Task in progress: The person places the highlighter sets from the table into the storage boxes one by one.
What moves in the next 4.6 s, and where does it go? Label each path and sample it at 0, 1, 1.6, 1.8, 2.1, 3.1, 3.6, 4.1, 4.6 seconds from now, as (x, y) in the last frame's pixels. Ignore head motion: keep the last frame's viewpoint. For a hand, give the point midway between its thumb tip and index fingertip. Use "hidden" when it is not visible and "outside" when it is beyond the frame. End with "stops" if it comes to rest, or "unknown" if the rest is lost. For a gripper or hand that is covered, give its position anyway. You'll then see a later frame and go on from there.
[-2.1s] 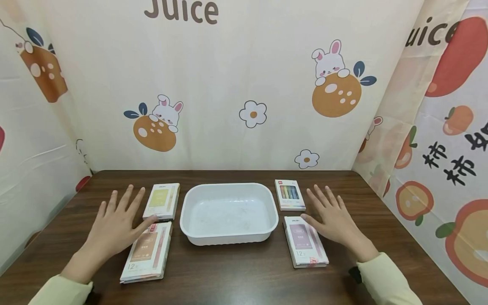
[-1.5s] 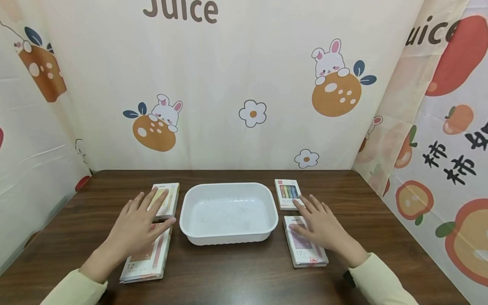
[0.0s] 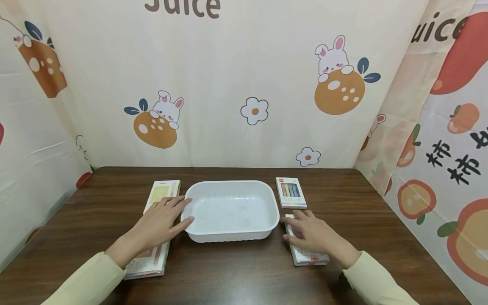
purple highlighter box: (306, 240) (307, 239) (307, 222) (306, 215) (298, 205) (265, 196) (255, 204) (254, 208) (252, 212)
right hand: (283, 231) (285, 229) (287, 212) (285, 205) (277, 196) (244, 189) (235, 192) (234, 198) (234, 204)

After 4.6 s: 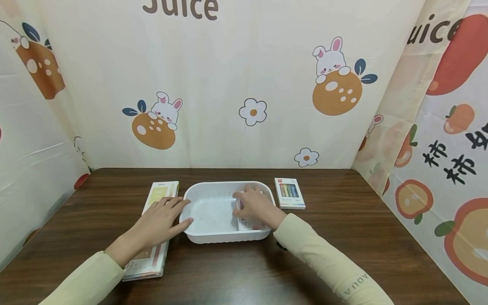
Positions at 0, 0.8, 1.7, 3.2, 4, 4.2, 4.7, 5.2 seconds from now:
right hand: (233, 205) (231, 209) (231, 207) (269, 184) (282, 189) stops

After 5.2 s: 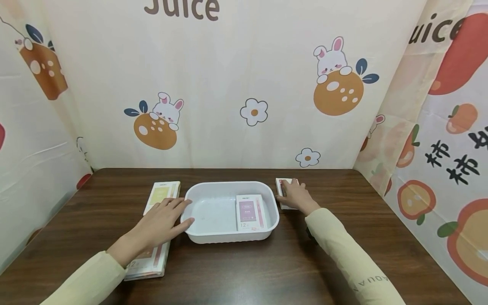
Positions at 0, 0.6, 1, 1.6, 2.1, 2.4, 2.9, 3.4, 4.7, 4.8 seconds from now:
multicolor highlighter box: (290, 193) (291, 192) (291, 189) (292, 184) (283, 185) (273, 189) (256, 199) (250, 206) stops
right hand: (281, 191) (281, 189) (282, 186) (282, 181) (272, 182) (263, 187) (244, 198) (239, 206) (242, 207) (243, 203)

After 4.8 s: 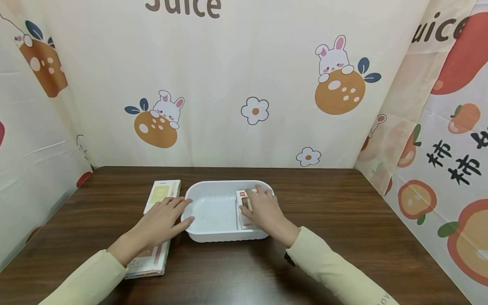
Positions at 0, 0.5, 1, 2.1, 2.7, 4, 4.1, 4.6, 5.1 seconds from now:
peach-brown highlighter box: (149, 247) (149, 247) (149, 247) (149, 247) (149, 247) (148, 247) (148, 247) (146, 239) (153, 223)
right hand: (244, 202) (257, 194) (267, 196) stops

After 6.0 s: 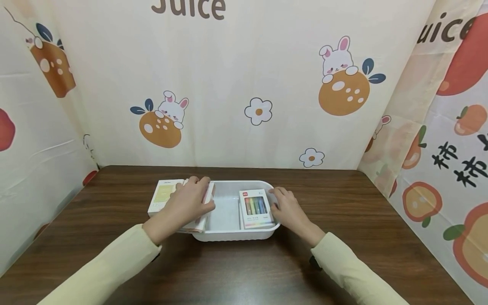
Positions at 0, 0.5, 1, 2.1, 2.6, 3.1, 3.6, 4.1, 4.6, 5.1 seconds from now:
peach-brown highlighter box: (191, 206) (209, 201) (216, 205) (215, 212) stops
left hand: (209, 193) (224, 190) (229, 195) (228, 207) (228, 206) (227, 205) (224, 201) (214, 191) (195, 180) (179, 181)

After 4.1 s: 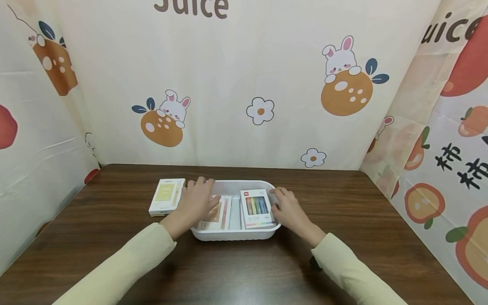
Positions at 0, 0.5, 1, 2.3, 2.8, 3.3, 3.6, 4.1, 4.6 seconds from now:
yellow highlighter box: (167, 197) (167, 197) (167, 197) (167, 196) (167, 196) (166, 190) (168, 186) (182, 185) (199, 190)
left hand: (215, 191) (196, 179) (180, 180) (178, 189) (179, 189) (178, 183) (180, 179) (193, 177) (211, 185)

